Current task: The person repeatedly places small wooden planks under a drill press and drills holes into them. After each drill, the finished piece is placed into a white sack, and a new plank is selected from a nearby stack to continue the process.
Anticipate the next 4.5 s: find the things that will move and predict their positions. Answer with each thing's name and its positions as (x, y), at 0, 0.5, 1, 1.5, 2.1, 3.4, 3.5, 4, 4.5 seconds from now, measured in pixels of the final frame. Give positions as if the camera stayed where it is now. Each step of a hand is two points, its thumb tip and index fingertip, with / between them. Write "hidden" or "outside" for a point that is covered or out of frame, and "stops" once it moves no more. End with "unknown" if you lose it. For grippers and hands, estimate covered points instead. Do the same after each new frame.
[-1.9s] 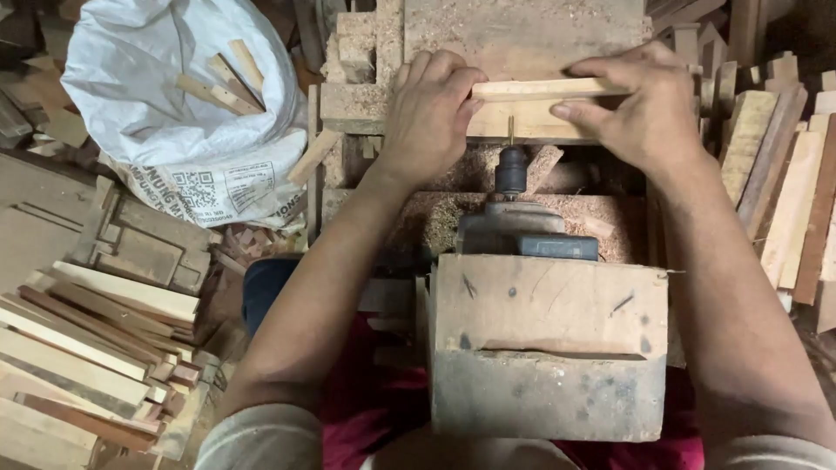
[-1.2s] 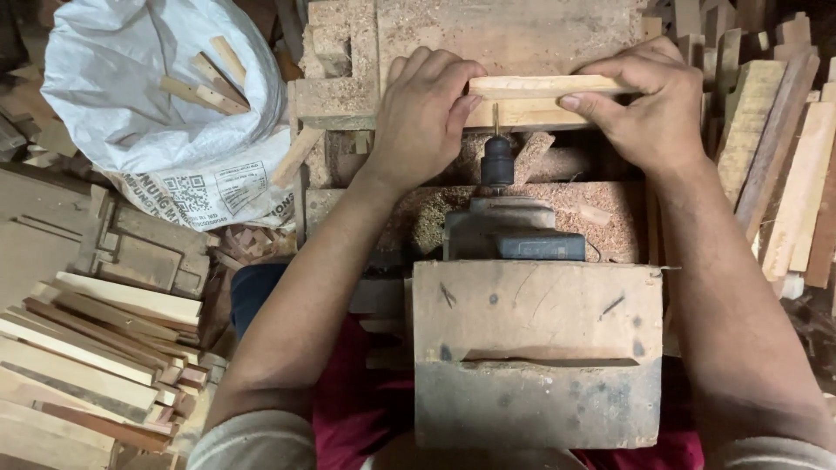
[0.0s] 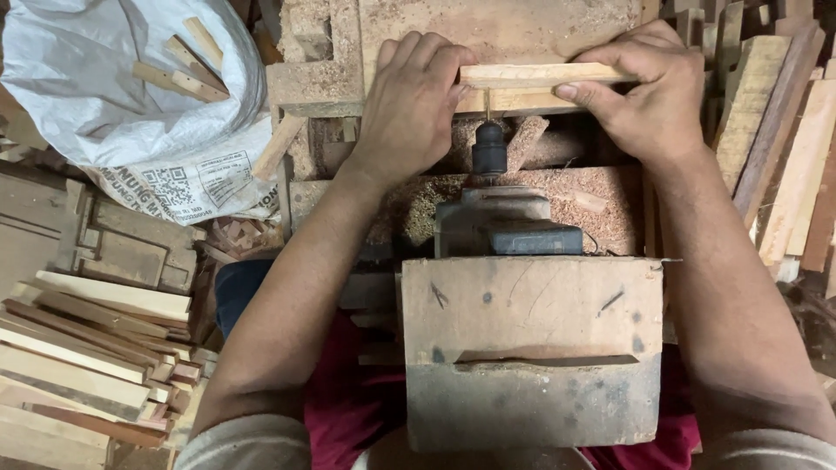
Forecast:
pale wooden plank: (546, 76) (547, 78) (547, 85) (521, 64) (522, 74) (504, 76) (502, 78) (490, 74) (477, 75)
left hand: (455, 89)/(469, 66) (451, 91)/(470, 68) (451, 97)/(469, 73) (449, 74)/(452, 62) (447, 83)/(449, 66) (433, 84)/(434, 68) (431, 86)/(434, 70) (408, 91)/(435, 69) (454, 84)/(446, 64)
right hand: (555, 83)/(576, 61) (554, 87)/(575, 61) (555, 96)/(573, 68) (533, 73)/(546, 42) (537, 83)/(551, 60) (529, 86)/(541, 60) (528, 89)/(542, 61) (528, 83)/(538, 58) (512, 86)/(523, 58)

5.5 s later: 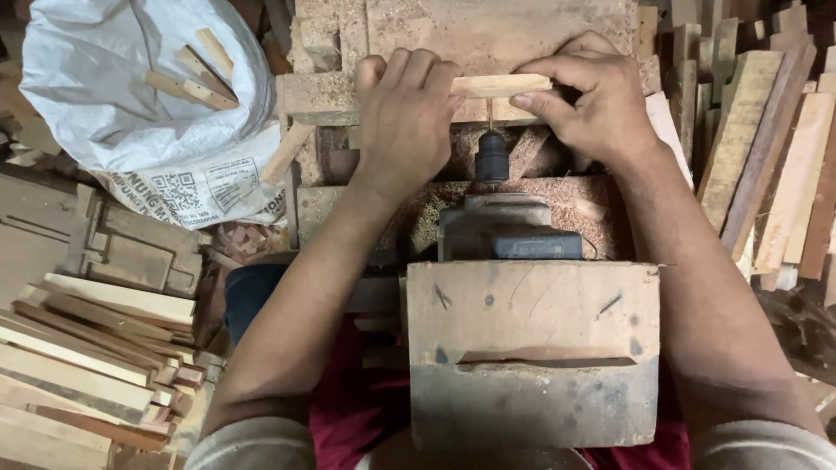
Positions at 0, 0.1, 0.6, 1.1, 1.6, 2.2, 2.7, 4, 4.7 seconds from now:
pale wooden plank: (457, 87) (457, 87) (455, 92) (431, 90) (428, 91) (429, 102) (410, 71) (199, 81) (199, 81)
left hand: (460, 95)/(452, 79) (462, 97)/(453, 78) (459, 99)/(456, 80) (460, 93)/(458, 72) (441, 89)/(455, 79) (430, 111)/(456, 83) (377, 84)/(368, 61) (234, 61)/(238, 54) (423, 75)/(426, 70)
right hand: (514, 98)/(519, 68) (512, 99)/(519, 69) (514, 103)/(521, 73) (511, 97)/(516, 65) (509, 97)/(516, 70) (510, 104)/(514, 78) (511, 72)/(511, 47) (551, 72)/(549, 54) outside

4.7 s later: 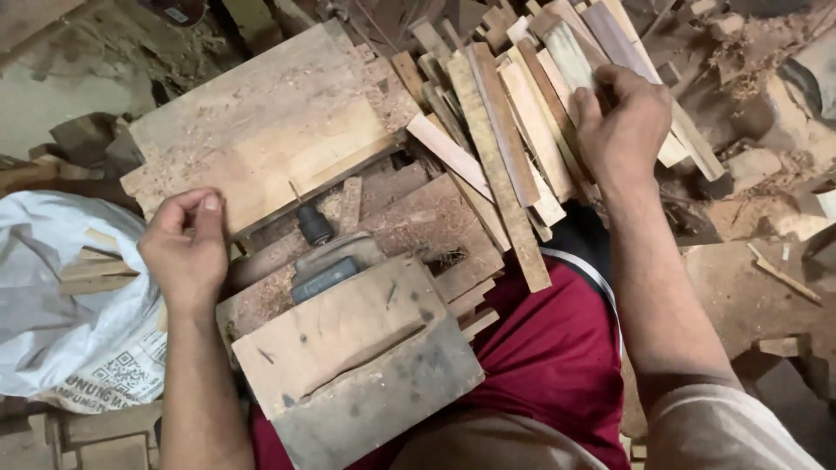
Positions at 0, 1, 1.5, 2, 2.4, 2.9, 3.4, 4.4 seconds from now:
pale plank with grey edge: (572, 63) (363, 116) (254, 153) (294, 144) (316, 148) (323, 153) (323, 157) (305, 158)
left hand: (209, 197)/(211, 192) (204, 203)/(206, 193) (210, 197)/(202, 176) (253, 190)/(221, 160) (263, 184)/(260, 172) (268, 190)/(267, 177) (268, 194)/(268, 187) (255, 191)/(252, 180)
right hand: (578, 90)/(596, 71) (388, 131)/(383, 120) (293, 149)/(270, 103) (298, 157)/(275, 150) (322, 159)/(315, 136) (326, 159)/(324, 140) (323, 164)/(323, 145) (314, 163)/(311, 143)

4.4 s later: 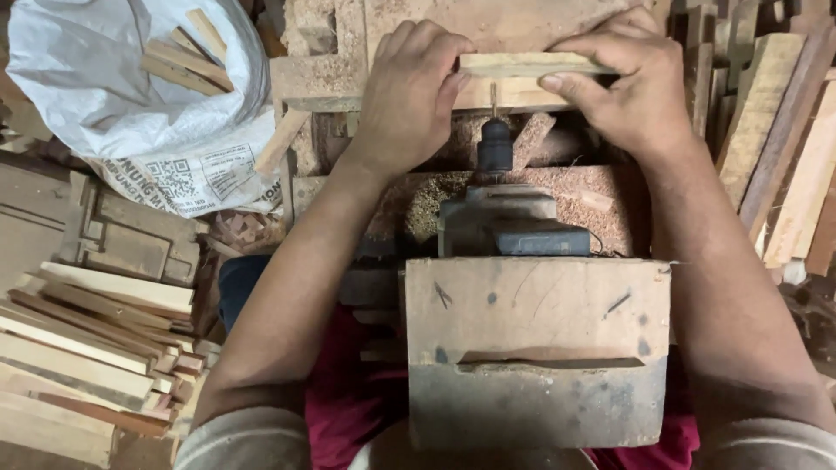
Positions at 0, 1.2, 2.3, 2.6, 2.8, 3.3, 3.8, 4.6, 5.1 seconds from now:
pale plank with grey edge: (542, 64) (516, 68) (500, 66) (482, 68) (481, 72) (475, 76) (449, 70) (427, 68) (425, 71)
left hand: (464, 74)/(467, 58) (432, 81)/(440, 63) (422, 84)/(465, 46) (429, 80)/(437, 61) (429, 84)/(437, 64) (431, 86)/(435, 74) (442, 79)/(444, 59) (413, 77)/(441, 38) (439, 75)/(443, 51)
right hand: (541, 75)/(552, 48) (538, 78)/(552, 50) (534, 81)/(548, 51) (534, 79)/(544, 47) (533, 82)/(544, 52) (533, 85)/(542, 55) (524, 81)/(531, 49) (518, 75)/(526, 49) (514, 71)/(517, 45)

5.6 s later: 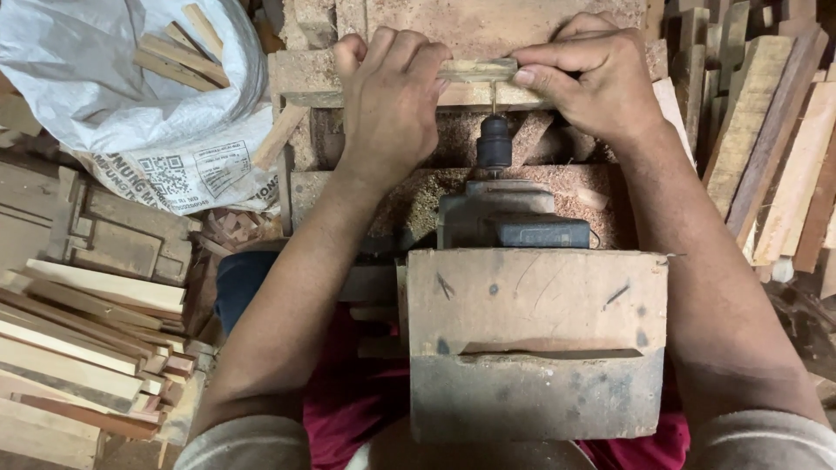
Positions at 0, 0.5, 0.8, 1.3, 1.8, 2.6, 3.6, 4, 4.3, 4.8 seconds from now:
pale plank with grey edge: (425, 70) (423, 79) (422, 88) (357, 34) (120, 47) hidden hidden hidden hidden hidden
yellowish plank with brown edge: hidden hidden hidden hidden hidden hidden outside outside outside (578, 20)
left hand: (447, 74)/(444, 53) (416, 83)/(442, 64) (431, 91)/(445, 69) (356, 56)/(333, 16) (168, 91)/(149, 68) (219, 27)/(225, 23) (405, 91)/(410, 84) (401, 87)/(405, 82) (404, 83)/(405, 81) (464, 80)/(459, 34)
right hand: (513, 73)/(517, 52) (513, 79)/(517, 60) (513, 86)/(516, 68) (528, 44)/(529, 22) (525, 53)/(526, 29) (581, 37)/(589, 9) (787, 166)/(833, 156) outside outside (594, 29)/(596, 34)

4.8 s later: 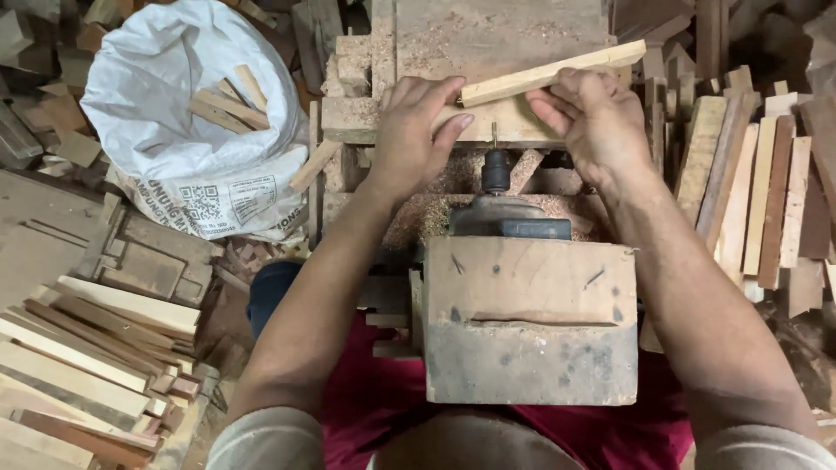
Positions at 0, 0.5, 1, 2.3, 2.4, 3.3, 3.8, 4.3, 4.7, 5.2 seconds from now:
yellowish plank with brown edge: (554, 73) (537, 74) (528, 99) (542, 115) (542, 116) (516, 111) (515, 113) (513, 108) (507, 111) (507, 115)
left hand: (468, 116)/(465, 82) (451, 99)/(457, 93) (458, 103)/(469, 83) (468, 122)/(484, 106) (470, 122)/(485, 106) (464, 117)/(466, 103) (460, 121)/(468, 108) (457, 114)/(466, 102) (444, 114)/(448, 102) (440, 122)/(447, 109)
right hand: (566, 80)/(568, 83) (593, 78)/(603, 50) (532, 122)/(539, 81) (543, 119)/(558, 104) (544, 118)/(557, 105) (522, 118)/(538, 102) (521, 118)/(537, 103) (525, 118)/(538, 95) (532, 119)/(542, 101) (529, 123)/(540, 105)

